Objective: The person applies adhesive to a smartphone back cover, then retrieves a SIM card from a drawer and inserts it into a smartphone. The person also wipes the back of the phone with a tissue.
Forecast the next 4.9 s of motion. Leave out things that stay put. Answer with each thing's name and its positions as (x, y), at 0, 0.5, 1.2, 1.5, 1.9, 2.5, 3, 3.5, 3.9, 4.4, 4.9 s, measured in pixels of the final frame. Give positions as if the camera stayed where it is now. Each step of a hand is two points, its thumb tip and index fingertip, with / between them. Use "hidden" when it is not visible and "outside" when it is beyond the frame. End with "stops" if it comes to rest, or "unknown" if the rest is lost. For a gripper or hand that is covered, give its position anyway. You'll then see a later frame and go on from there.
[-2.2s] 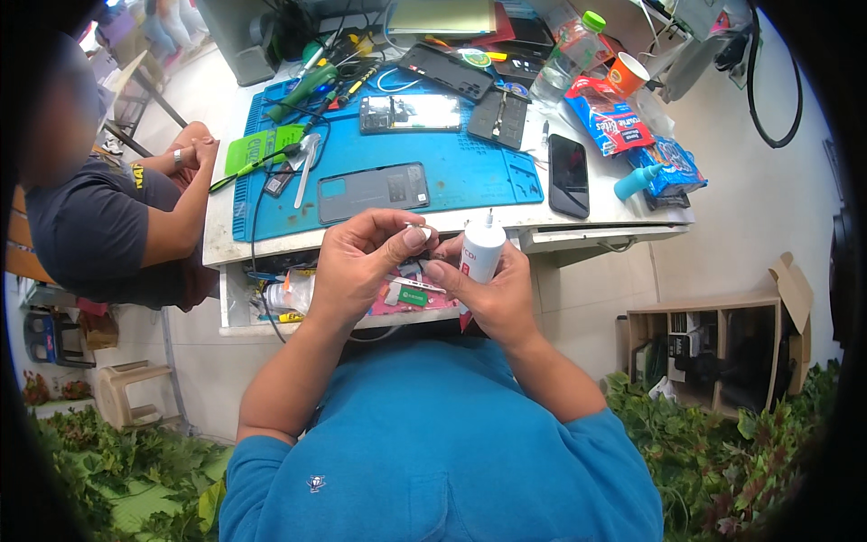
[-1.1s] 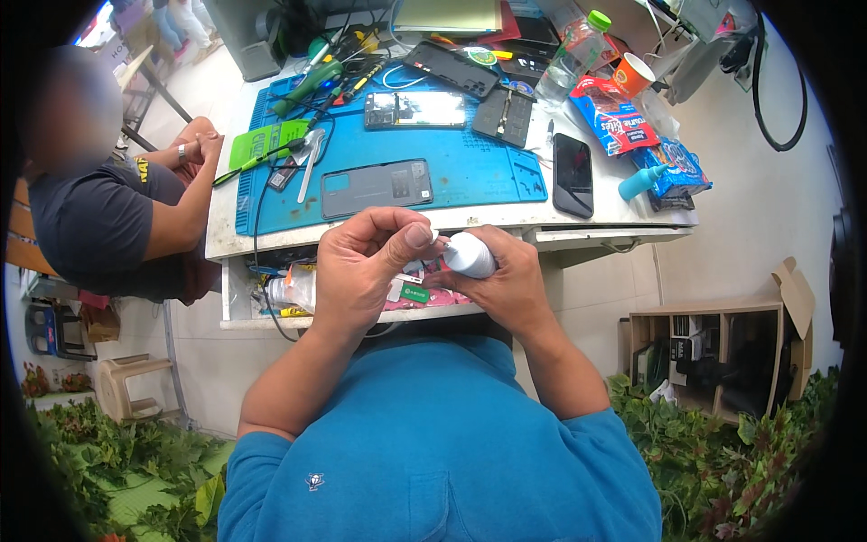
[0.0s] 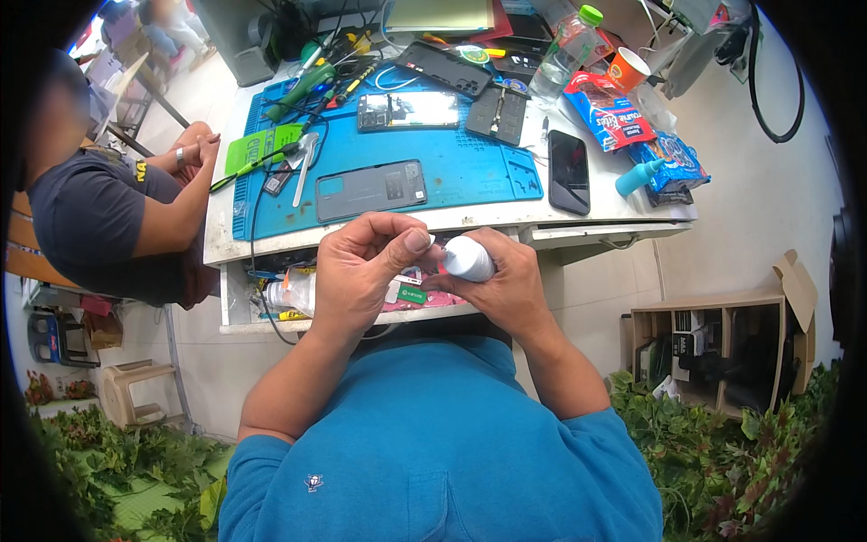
white glue tube: (467, 257) (461, 263) (438, 280) (427, 288) (431, 276) (450, 274) stops
small white glue cap: (428, 240) (430, 254) (415, 268) (410, 273) (404, 278) (403, 268) stops
left hand: (416, 237)/(420, 229) (426, 260)/(427, 246) (405, 284)/(399, 277) (396, 291)/(395, 282) (300, 173)/(292, 174) (306, 169)/(299, 163) (296, 168)/(289, 158) (293, 144)/(289, 137) (292, 153)/(294, 150) (369, 224)/(381, 143) (364, 221)/(380, 140)
right hand: (430, 286)/(451, 250) (439, 279)/(459, 255) (435, 289)/(445, 273) (424, 299)/(436, 276) (431, 293)/(442, 269) (487, 252)/(482, 242) (461, 234)/(467, 226) (463, 215)/(473, 218) (480, 199)/(473, 187) (467, 213)/(469, 187) (480, 225)/(483, 200)

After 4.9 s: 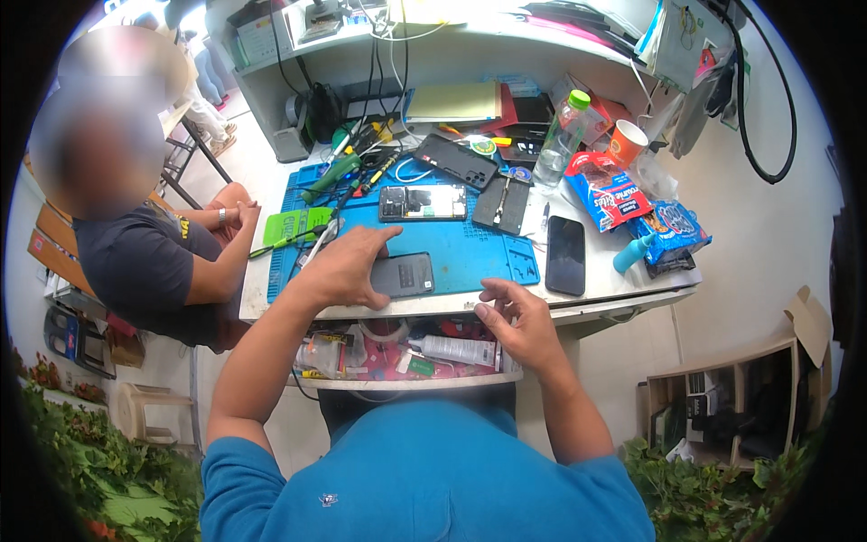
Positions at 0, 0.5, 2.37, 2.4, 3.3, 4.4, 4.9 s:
gray phone back cover: (397, 275) (406, 164) (443, 154) stops
white drawer with cables and packets: (619, 308) (619, 308) (605, 349) stops
left hand: (382, 300)/(398, 230) (396, 190)/(393, 126) (383, 292)/(397, 234) (382, 293)/(395, 236) (381, 314)/(389, 257) (608, 339)/(611, 323) (599, 329)/(599, 322)
right hand: (480, 309)/(486, 286) (475, 312)/(481, 292) (604, 340)/(601, 332) (603, 339)/(599, 329) (610, 327)/(605, 321) (615, 329)/(612, 325) (604, 336)/(606, 322)

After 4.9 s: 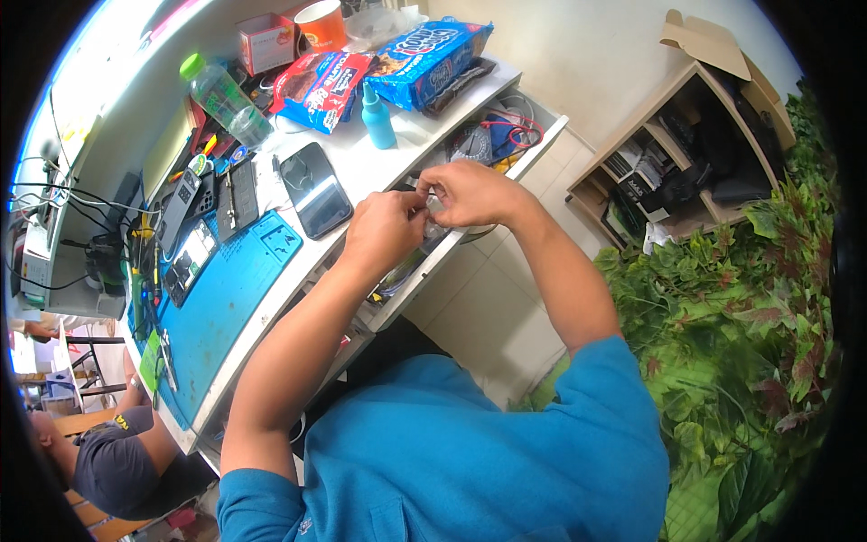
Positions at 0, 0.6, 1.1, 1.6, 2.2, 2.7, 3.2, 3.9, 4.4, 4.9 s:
white wiping cloth: (435, 203) (428, 213) (424, 208) (423, 206) (424, 209) (427, 210) (422, 214) (433, 258) (280, 368) (232, 408)
left hand: (423, 215)/(422, 206) (417, 225)/(413, 221) (404, 228)/(399, 227) (401, 229)/(395, 228) (406, 232)/(399, 233) (394, 238)/(389, 241) (397, 199)/(400, 205) (438, 257)/(442, 212) (272, 366)/(286, 320) (224, 402)/(226, 394)
right hand: (438, 215)/(430, 200) (444, 208)/(432, 200) (447, 200)/(434, 192) (449, 197)/(450, 191) (426, 214)/(442, 193) (453, 178)/(449, 172) (408, 226)/(418, 198) (419, 231)/(425, 234) (269, 341)/(258, 337) (222, 353)/(211, 340)

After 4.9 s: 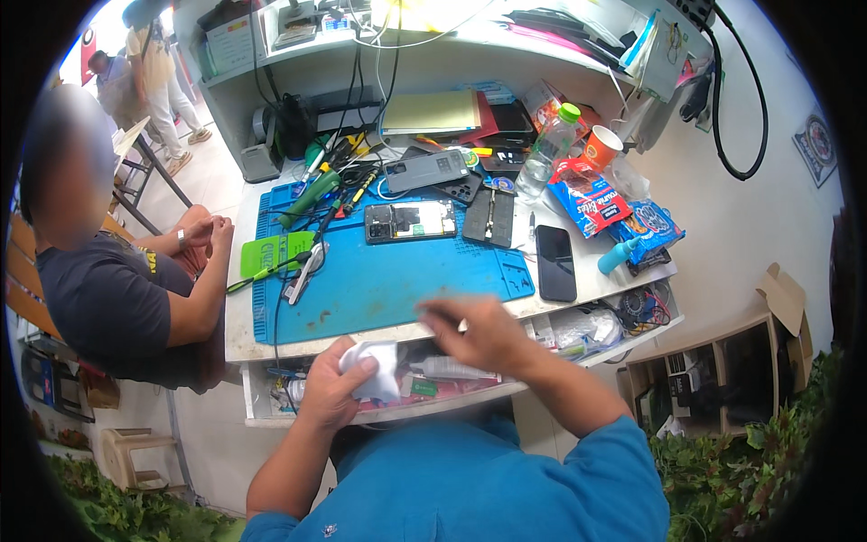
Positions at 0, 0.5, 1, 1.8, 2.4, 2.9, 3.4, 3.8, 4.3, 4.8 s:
gray phone back cover: (425, 171) (430, 170) (429, 177) (424, 110) (436, 122) stops
white wiping cloth: (374, 369) (324, 364) (323, 363) (320, 366) (320, 363) (321, 367) (338, 307) (361, 304) stops
left hand: (372, 358)/(370, 351) (321, 355)/(316, 351) (320, 353)/(314, 349) (317, 356)/(314, 352) (317, 357)/(313, 351) (318, 358)/(313, 349) (351, 310)/(344, 298) (367, 233)/(359, 207) (400, 181)/(399, 172) (405, 192)/(395, 189)
right hand: (430, 322)/(427, 303) (464, 192)/(450, 144) (464, 188)/(434, 142) (451, 131)/(455, 99) (432, 179)/(426, 172) (428, 182)/(426, 176) (426, 184)/(417, 178) (422, 186)/(420, 180) (422, 179)/(424, 174) (424, 179)/(417, 171)

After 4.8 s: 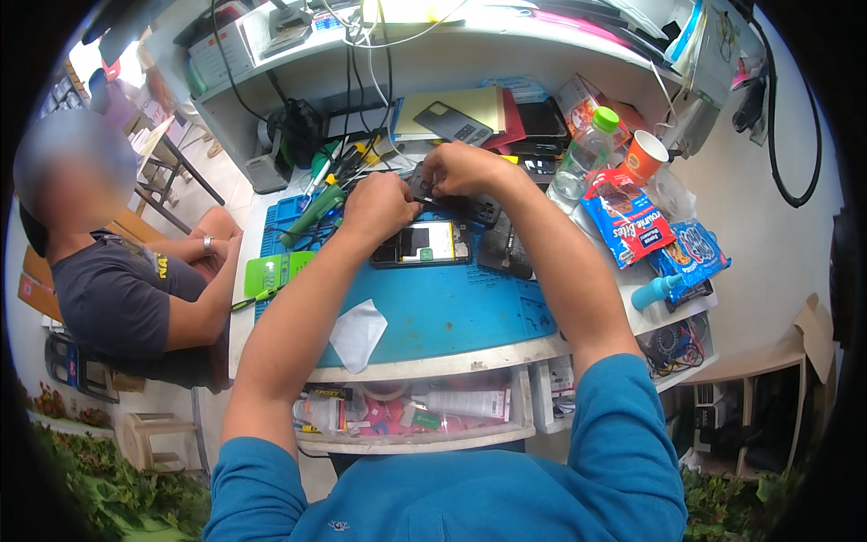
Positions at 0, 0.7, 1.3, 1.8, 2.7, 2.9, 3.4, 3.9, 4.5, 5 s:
black phone case: (458, 203) (458, 203) (458, 203) (458, 203) (446, 189) (442, 188) (451, 193) stops
left hand: (418, 207)/(407, 202) (381, 222)/(376, 222) (361, 296)/(355, 290) (378, 308)/(383, 299) (377, 292)/(381, 282) (376, 288)/(381, 277) (381, 295)/(387, 286) (367, 303)/(369, 294) (367, 300)/(367, 290) (394, 276)/(395, 266)
right hand: (440, 191)/(433, 182) (437, 237)/(428, 233) (442, 196)/(431, 188) (457, 318)/(453, 316) (475, 206)/(478, 167) (473, 197)/(477, 164) (439, 290)/(431, 280) (439, 297)/(437, 287) (425, 303)/(432, 298) (430, 287)/(432, 277)

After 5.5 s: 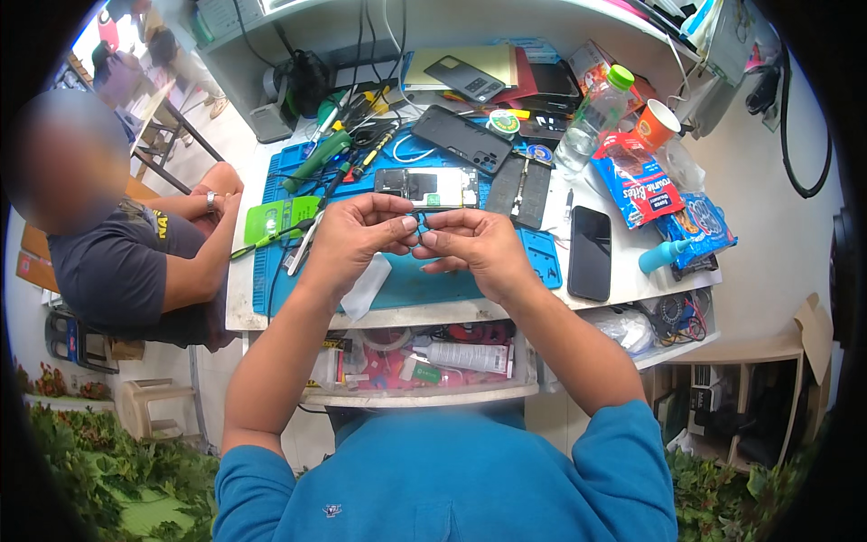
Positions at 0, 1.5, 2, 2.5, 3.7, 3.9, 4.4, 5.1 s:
black SIM tray: (421, 224) (419, 234) (419, 239) (435, 262) (452, 212) (435, 214) (427, 228) (423, 238)
left hand: (411, 220)/(410, 207) (405, 231)/(401, 212) (410, 231)/(406, 203) (432, 251)/(425, 206) (425, 223)/(427, 214) (414, 205)/(416, 195) (419, 228)/(422, 218) (417, 242)/(419, 233)
right hand: (430, 232)/(425, 225) (431, 236)/(428, 237) (426, 240)/(420, 239) (432, 242)/(430, 236) (468, 198)/(460, 192) (455, 205)/(448, 201) (442, 223)/(441, 224) (441, 235)/(439, 236)

